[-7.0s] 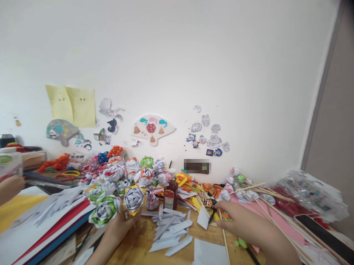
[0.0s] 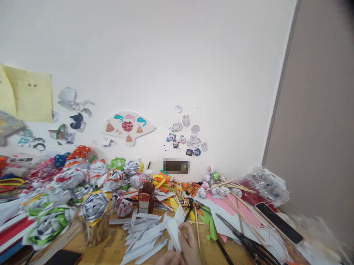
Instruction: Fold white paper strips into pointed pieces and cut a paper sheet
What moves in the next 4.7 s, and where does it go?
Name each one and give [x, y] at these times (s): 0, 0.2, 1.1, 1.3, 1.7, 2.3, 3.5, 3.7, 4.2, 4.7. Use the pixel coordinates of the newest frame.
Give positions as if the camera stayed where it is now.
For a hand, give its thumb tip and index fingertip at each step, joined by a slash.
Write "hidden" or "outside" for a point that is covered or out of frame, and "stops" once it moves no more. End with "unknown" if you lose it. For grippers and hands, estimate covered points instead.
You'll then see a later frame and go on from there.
folded white paper piece: [174, 233] [170, 228] [166, 231] [167, 232] [167, 232] [167, 233] stops
right hand: [179, 230]/[178, 230] [176, 235]/[175, 232] [168, 253]/[166, 248] [167, 248]/[168, 250] [169, 245]/[172, 244] [168, 245]/[171, 243] [169, 247]/[172, 240] [170, 245]/[172, 239] [172, 243]/[173, 239] [180, 228]/[181, 225]

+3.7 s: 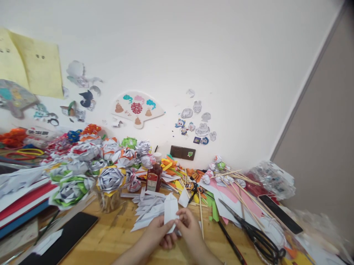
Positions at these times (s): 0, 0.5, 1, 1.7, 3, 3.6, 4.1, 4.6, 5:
folded white paper piece: [171, 212] [172, 212] [172, 212] [178, 217] [177, 235] [178, 238] stops
left hand: [177, 219]/[177, 227] [180, 228]/[177, 228] [178, 227]/[175, 227] [174, 221]/[170, 227] [172, 212]/[170, 223] [176, 220]/[171, 226] [177, 222]/[169, 227] [177, 222]/[171, 232] [176, 220]/[172, 230]
right hand: [176, 220]/[177, 216] [177, 219]/[178, 216] [186, 208]/[185, 205] [191, 206]/[185, 204] [179, 218]/[175, 219] [175, 221]/[176, 223] [174, 221]/[175, 223] [173, 223]/[174, 223] [176, 220]/[176, 219]

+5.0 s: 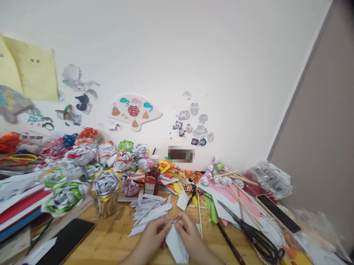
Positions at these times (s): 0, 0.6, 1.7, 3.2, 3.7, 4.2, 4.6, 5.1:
folded white paper piece: [176, 244] [170, 215] [172, 225] [171, 224] [173, 229] [173, 231] stops
left hand: [174, 223]/[171, 233] [163, 209]/[161, 216] [169, 215]/[166, 220] [168, 213]/[165, 218] [171, 221]/[167, 222] [172, 222]/[168, 224] [173, 222]/[169, 229] [172, 224]/[167, 232]
right hand: [174, 223]/[174, 223] [180, 214]/[178, 215] [179, 217]/[180, 225] [180, 218]/[178, 221] [178, 220]/[176, 224] stops

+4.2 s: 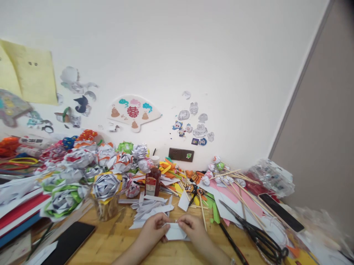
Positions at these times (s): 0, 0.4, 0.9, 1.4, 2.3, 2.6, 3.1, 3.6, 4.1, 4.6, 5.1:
left hand: [174, 224]/[170, 225] [175, 223]/[171, 230] [174, 225]/[169, 233] [173, 227]/[168, 235] [174, 225]/[168, 235] [173, 226]/[168, 236] [174, 231]/[173, 236] [176, 232]/[179, 236] [176, 232]/[177, 238] [176, 232]/[175, 240] [176, 229]/[172, 245]
right hand: [178, 222]/[176, 225] [179, 224]/[177, 226] [179, 223]/[177, 226] [177, 225]/[177, 223] [178, 225]/[179, 218] [178, 226]/[179, 222] [176, 228]/[177, 224] [177, 223]/[176, 225] [177, 223]/[177, 230] [177, 222]/[177, 230] [176, 226]/[175, 234]

